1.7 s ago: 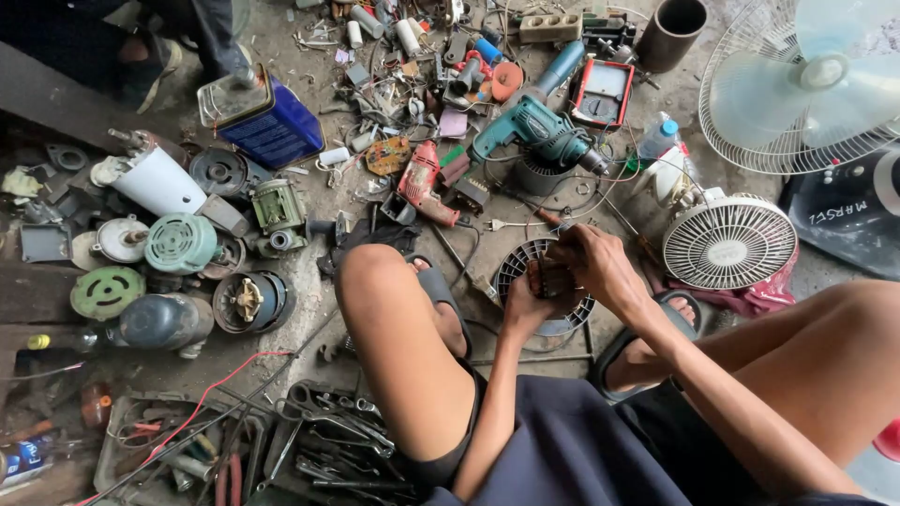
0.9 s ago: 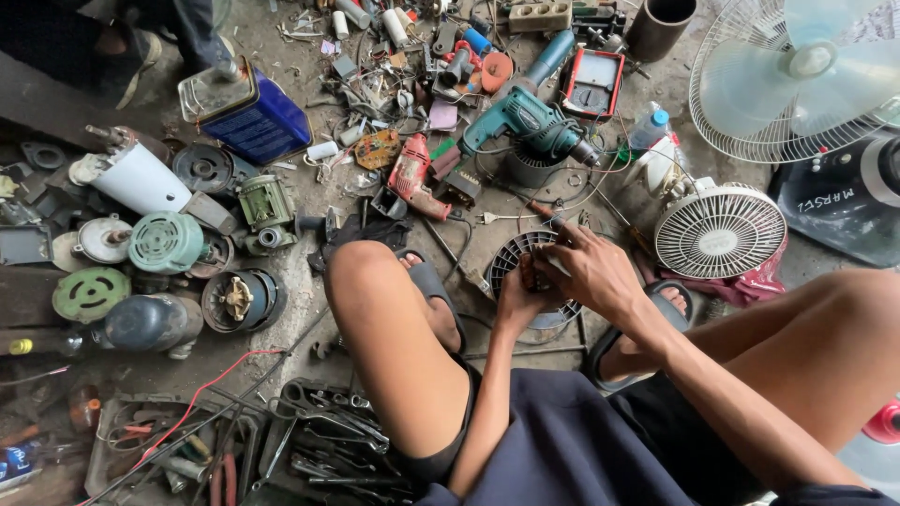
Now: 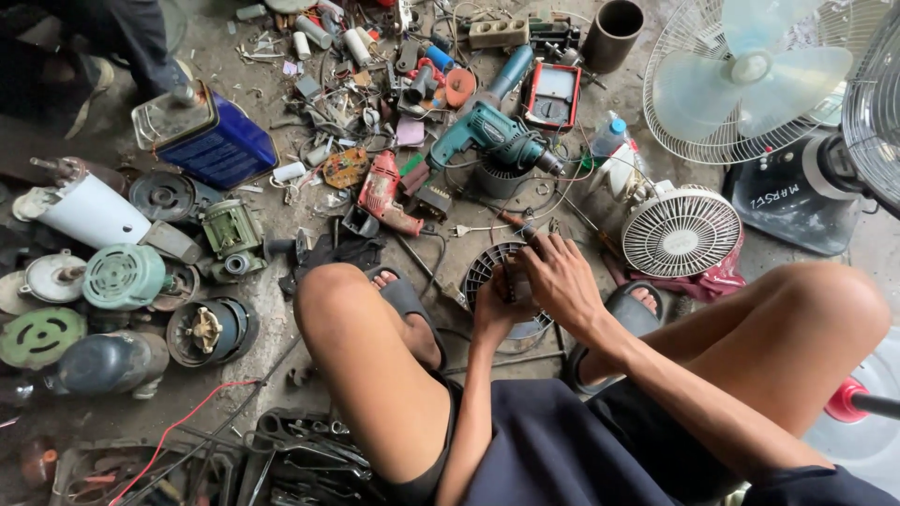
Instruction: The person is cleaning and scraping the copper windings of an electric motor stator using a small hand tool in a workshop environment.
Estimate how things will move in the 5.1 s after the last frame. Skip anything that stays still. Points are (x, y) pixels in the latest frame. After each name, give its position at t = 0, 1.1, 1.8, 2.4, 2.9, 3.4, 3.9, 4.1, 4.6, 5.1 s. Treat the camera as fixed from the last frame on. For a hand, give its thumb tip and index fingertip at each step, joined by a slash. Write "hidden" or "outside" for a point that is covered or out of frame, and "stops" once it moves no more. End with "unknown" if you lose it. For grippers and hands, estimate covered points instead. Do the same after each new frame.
copper-wound motor stator: (515, 284) (512, 280) (507, 281) stops
left hand: (545, 298)/(515, 292) (534, 298)/(515, 294) (523, 288)/(521, 285) (519, 289)/(515, 287) (526, 287)/(514, 294) (522, 296)/(508, 294) (517, 288)/(514, 292) (517, 274)/(517, 286) (505, 269)/(512, 281) (512, 289)/(509, 289)
right hand: (527, 263)/(523, 256) (518, 270)/(511, 259) (522, 288)/(510, 253) (525, 294)/(508, 258) (532, 281)/(507, 257) (522, 280)/(507, 251) (517, 294)/(504, 255) (525, 306)/(507, 272) (518, 298)/(502, 265) (519, 290)/(503, 256)

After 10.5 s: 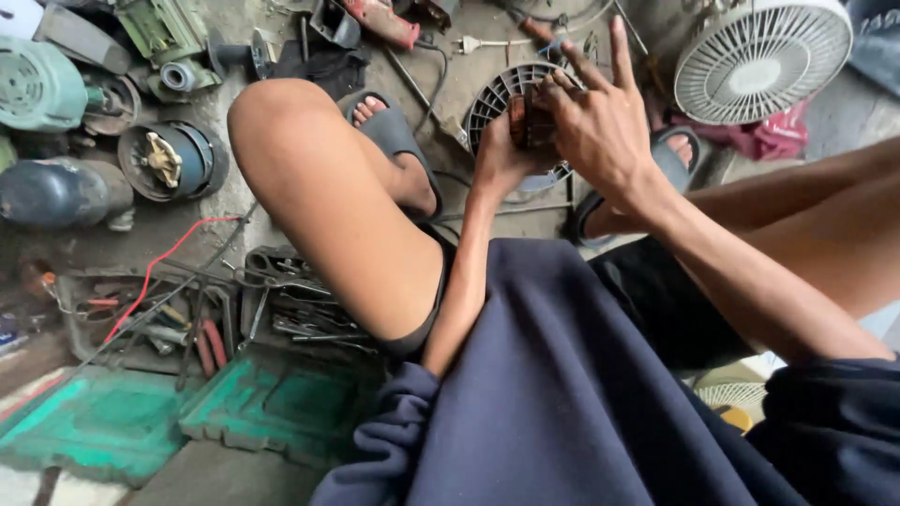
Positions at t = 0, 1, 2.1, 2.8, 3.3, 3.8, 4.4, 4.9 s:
copper-wound motor stator: (534, 122) (533, 127) (524, 126) (544, 122) (542, 120) (545, 133) (561, 133) (633, 157)
small piece of sandpaper: hidden hidden hidden (611, 50) (621, 58) (610, 68) (656, 34) (705, 22)
left hand: (561, 153)/(547, 117) (561, 156)/(541, 131) (542, 154)/(539, 109) (572, 151)/(559, 116) (568, 147)/(560, 119) (571, 171)/(559, 141) (587, 175)/(578, 145) (665, 243)/(641, 186)
right hand: (556, 108)/(548, 89) (556, 122)/(536, 91) (537, 137)/(528, 103) (626, 45)/(614, 45) (613, 79)/(609, 34) (607, 80)/(612, 64) (646, 42)/(658, 27) (697, 36)/(709, 12)

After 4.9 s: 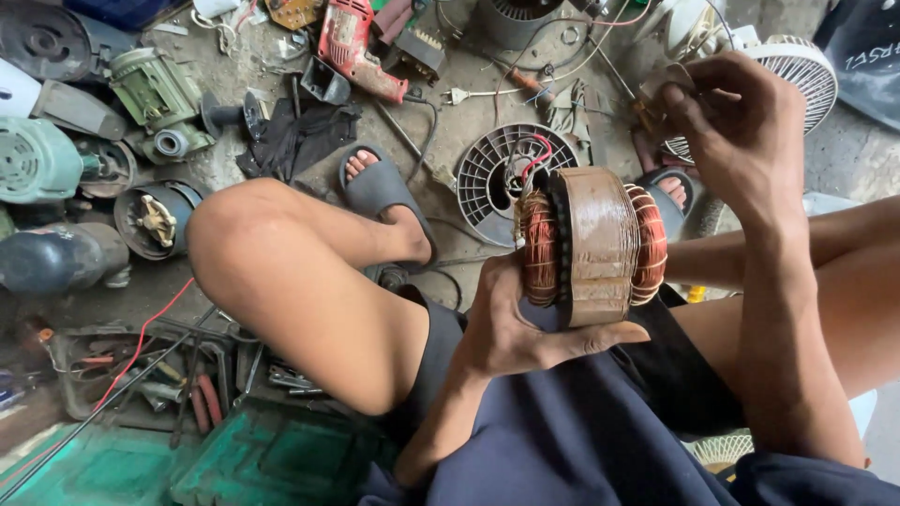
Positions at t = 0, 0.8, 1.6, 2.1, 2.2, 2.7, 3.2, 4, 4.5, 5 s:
copper-wound motor stator: (593, 247) (589, 243) (594, 263) (563, 211) (553, 192) (529, 187) (525, 185) (517, 183) stops
small piece of sandpaper: (669, 87) (675, 86) (669, 88) (664, 91) (644, 106) (548, 181) (539, 183) (529, 177) (530, 183) hidden
left hand: (629, 339)/(603, 276) (624, 323)/(594, 274) (632, 353)/(600, 286) (602, 274)/(586, 239) (588, 244)/(570, 213) (577, 217)/(547, 194) (570, 211)/(546, 188) (567, 207)/(543, 187) (563, 206)/(537, 194) (558, 207)/(527, 211)
right hand: (663, 101)/(674, 78) (670, 98)/(680, 79) (662, 103)/(676, 81) (651, 102)/(667, 83) (636, 119)/(654, 99) (554, 181)/(554, 167) (544, 190)/(546, 170) (538, 187)/(534, 171) (534, 181)/(535, 169) (517, 184)/(524, 183)

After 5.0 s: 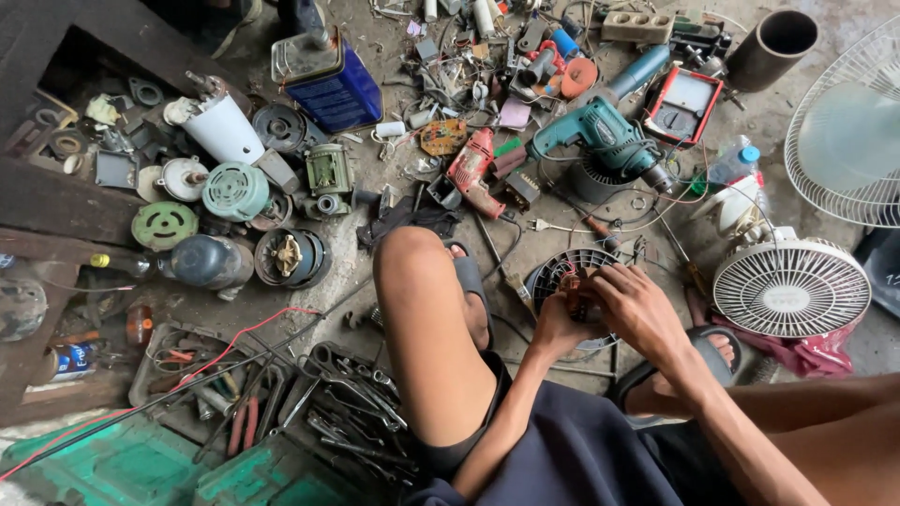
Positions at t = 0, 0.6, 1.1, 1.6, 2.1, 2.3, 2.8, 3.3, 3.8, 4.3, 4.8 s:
right hand: (587, 292)/(593, 293) (610, 296)/(609, 294) (604, 296)/(596, 299) (608, 297)/(606, 296) (611, 295)/(614, 297) (599, 291)/(601, 295) (614, 296)/(612, 297) (606, 295)/(608, 299) (619, 297)/(612, 297) (609, 302)/(605, 296) (610, 303)/(606, 300)

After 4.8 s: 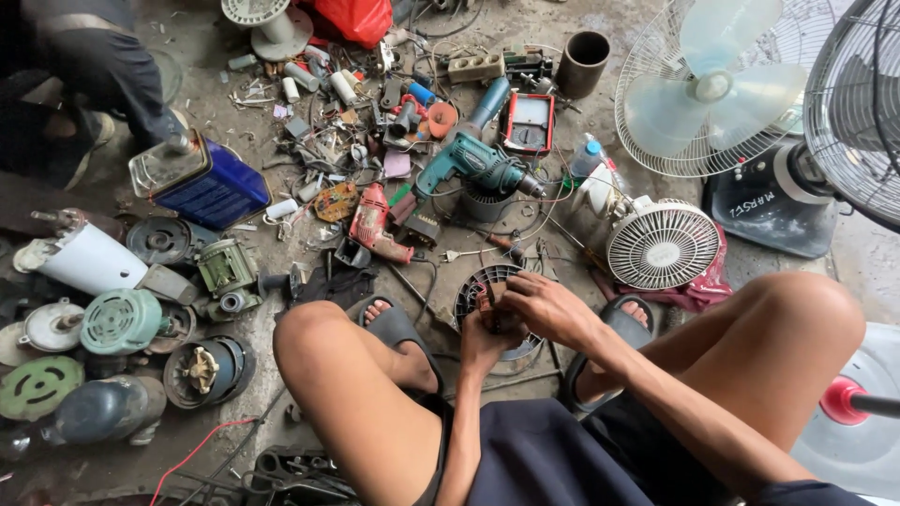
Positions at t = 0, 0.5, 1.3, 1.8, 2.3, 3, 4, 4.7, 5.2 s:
right hand: (509, 306)/(504, 304) (514, 305)/(508, 302) (502, 298)/(501, 297) (508, 305)/(507, 300) (508, 302)/(506, 299) (502, 301)/(502, 295) (484, 301)/(486, 304) (490, 301)/(493, 301) (483, 305)/(482, 303)

